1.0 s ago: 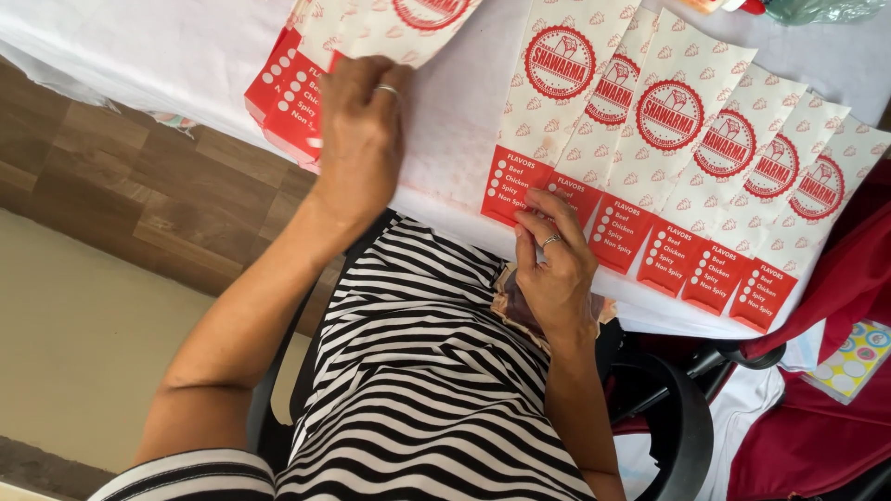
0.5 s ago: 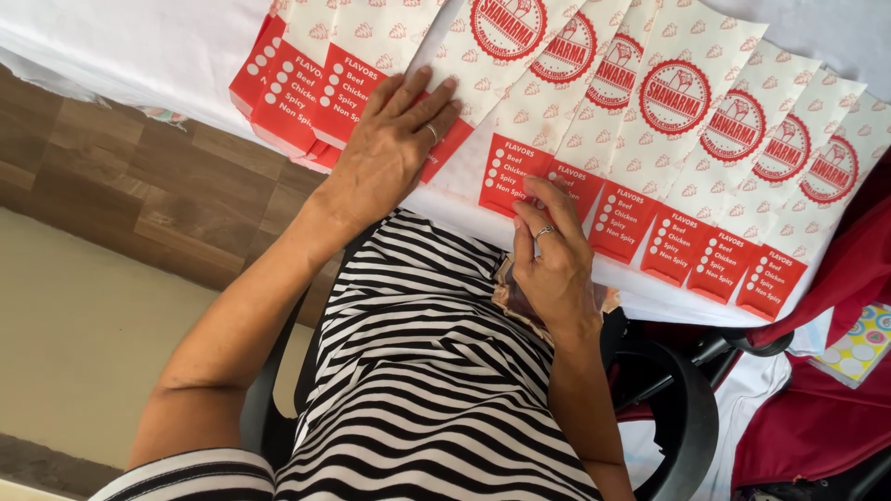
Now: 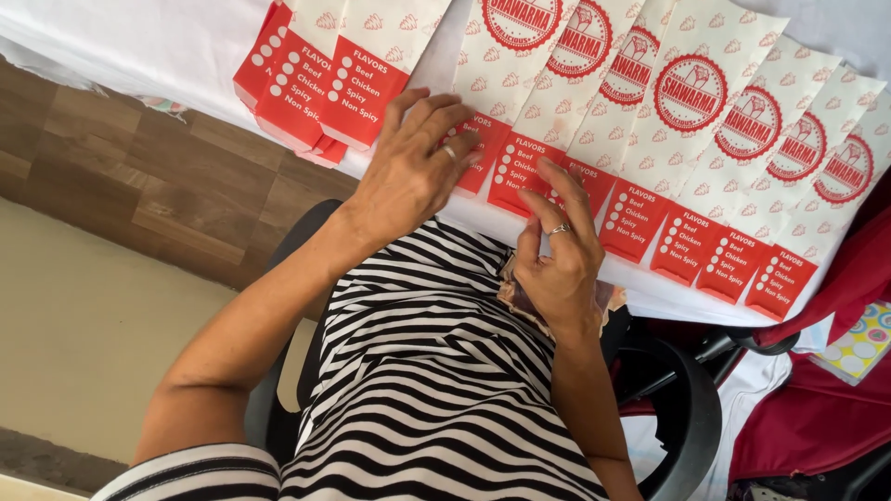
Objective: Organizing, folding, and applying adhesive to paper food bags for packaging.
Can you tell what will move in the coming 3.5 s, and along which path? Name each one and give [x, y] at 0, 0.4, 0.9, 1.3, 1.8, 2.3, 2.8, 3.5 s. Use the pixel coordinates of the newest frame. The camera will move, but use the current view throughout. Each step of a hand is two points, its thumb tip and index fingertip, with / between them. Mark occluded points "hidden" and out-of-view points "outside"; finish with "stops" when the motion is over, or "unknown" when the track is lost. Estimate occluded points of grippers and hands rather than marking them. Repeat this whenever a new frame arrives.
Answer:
red and white shawarma paper bag: [394, 22] [394, 22] [394, 22] [388, 17] [435, 39] stops
left hand: [486, 155]/[476, 136] [450, 190]/[445, 179] [450, 171]/[451, 163] [381, 126]/[408, 103] [409, 133]/[440, 102] [385, 164]/[388, 144] [382, 165]/[387, 159] [388, 157]/[386, 149]
right hand: [540, 208]/[518, 190] [457, 195]/[464, 188] [465, 180]/[474, 183] [474, 184]/[466, 167] [479, 191]/[469, 173] [392, 177]/[400, 158] [406, 170]/[410, 170] [411, 163]/[413, 171]

